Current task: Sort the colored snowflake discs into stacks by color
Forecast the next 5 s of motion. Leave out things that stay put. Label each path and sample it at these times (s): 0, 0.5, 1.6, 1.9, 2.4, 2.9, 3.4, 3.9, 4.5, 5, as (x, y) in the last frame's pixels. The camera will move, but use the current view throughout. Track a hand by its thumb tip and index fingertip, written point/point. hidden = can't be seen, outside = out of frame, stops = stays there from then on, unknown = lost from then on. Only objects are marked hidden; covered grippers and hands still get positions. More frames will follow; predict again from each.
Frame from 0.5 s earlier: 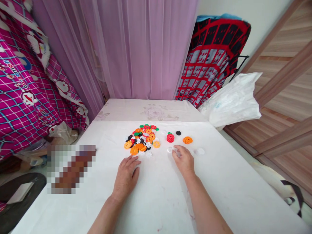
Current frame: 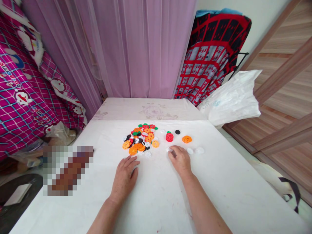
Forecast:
white snowflake disc: (148, 154) (148, 154) (155, 152) (171, 148) (169, 149) stops
brown smartphone: (70, 172) (70, 172) (70, 172) (70, 172) (70, 172) (70, 172) (70, 172) (70, 172) (70, 172) (80, 161)
left hand: (135, 168)/(140, 164) (135, 168)/(140, 164) (133, 166)/(138, 162) (134, 167)/(138, 162) (134, 167)/(138, 162) (133, 166)/(138, 162) (133, 167)/(137, 161) (101, 173)/(97, 163) (82, 166)/(73, 161) (90, 157)/(81, 153)
right hand: (171, 151)/(169, 150) (175, 155)/(172, 154) (157, 154)/(157, 151) (172, 149)/(173, 146) (170, 150)/(170, 148) (162, 156)/(159, 157) (155, 160)/(152, 162) stops

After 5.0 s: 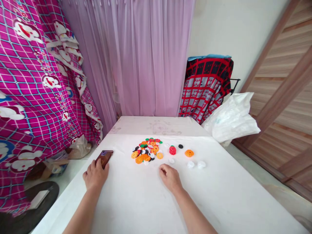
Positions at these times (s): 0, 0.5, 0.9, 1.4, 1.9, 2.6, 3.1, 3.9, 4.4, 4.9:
white snowflake disc: (152, 156) (152, 156) (152, 156) (152, 156) (153, 156) (154, 157) (172, 160) stops
left hand: (106, 163)/(99, 159) (108, 164)/(99, 160) (107, 164)/(102, 158) (108, 165)/(102, 159) (109, 165)/(105, 159) (108, 165)/(110, 159) (108, 165)/(109, 159) (108, 164)/(110, 158) (124, 159)/(125, 154) (139, 168)/(143, 161)
right hand: (162, 170)/(159, 172) (161, 167)/(158, 170) (160, 166)/(158, 169) (161, 167)/(160, 169) (154, 159)/(153, 156) (155, 159)/(154, 156) (174, 162)/(173, 160) (173, 164)/(173, 162) (147, 164)/(144, 160) (154, 162)/(148, 163)

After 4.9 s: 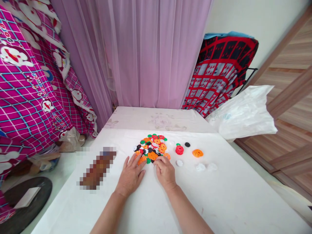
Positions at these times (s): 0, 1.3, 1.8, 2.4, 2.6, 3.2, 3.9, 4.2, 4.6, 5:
white snowflake disc: hidden hidden hidden (159, 165) (169, 165) (180, 162) (183, 163) (183, 164) (183, 165) hidden
white snowflake disc: hidden hidden hidden hidden hidden hidden hidden hidden (152, 165) (186, 163)
left hand: (142, 170)/(146, 161) (139, 172)/(140, 162) stops
right hand: (159, 163)/(152, 163) (160, 161)/(158, 157) (157, 165)/(155, 161) (160, 168)/(159, 164) (171, 168)/(171, 163) (181, 164)/(181, 160) (183, 165)/(185, 160) (163, 166)/(162, 163) (151, 166)/(151, 162) (185, 163)/(186, 159)

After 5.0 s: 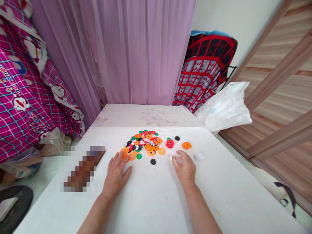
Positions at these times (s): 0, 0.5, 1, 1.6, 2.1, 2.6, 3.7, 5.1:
white snowflake disc: hidden hidden hidden hidden (143, 143) (154, 154) (177, 157) (175, 159)
right hand: (174, 156)/(176, 152) (174, 158)/(175, 155) (172, 159)/(172, 152) (172, 157)/(174, 151) (146, 143)/(144, 141) (154, 155)/(150, 155) (178, 160)/(182, 152) (143, 151)/(141, 150)

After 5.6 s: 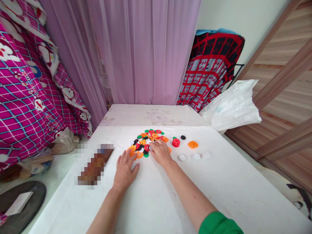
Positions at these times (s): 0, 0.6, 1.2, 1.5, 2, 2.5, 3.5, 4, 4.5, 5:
white snowflake disc: (151, 148) (155, 149) (188, 154) (186, 155) (189, 156) (189, 156) (189, 156) (189, 156) hidden hidden
white snowflake disc: hidden hidden hidden hidden hidden hidden (154, 146) (158, 147) (189, 156) (189, 158)
right hand: (153, 150)/(149, 147) (154, 152)/(151, 148) (184, 157)/(184, 150) (182, 158)/(182, 151) (175, 166)/(173, 161) (176, 166)/(175, 160) (156, 148)/(154, 147) (160, 149)/(158, 143) (191, 158)/(189, 156) (191, 159)/(188, 156)

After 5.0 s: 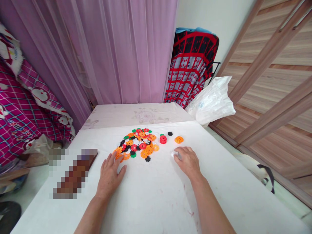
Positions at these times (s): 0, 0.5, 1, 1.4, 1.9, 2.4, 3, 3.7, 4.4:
white snowflake disc: hidden hidden (128, 149) (141, 153) (160, 163) (176, 152) stops
right hand: (177, 154)/(175, 152) (137, 157)/(133, 156) (128, 154)/(127, 147) (144, 155)/(141, 154) (162, 165)/(160, 161) (176, 155)/(176, 148) (178, 157)/(176, 154) (162, 157)/(158, 155) (133, 149)/(130, 142)

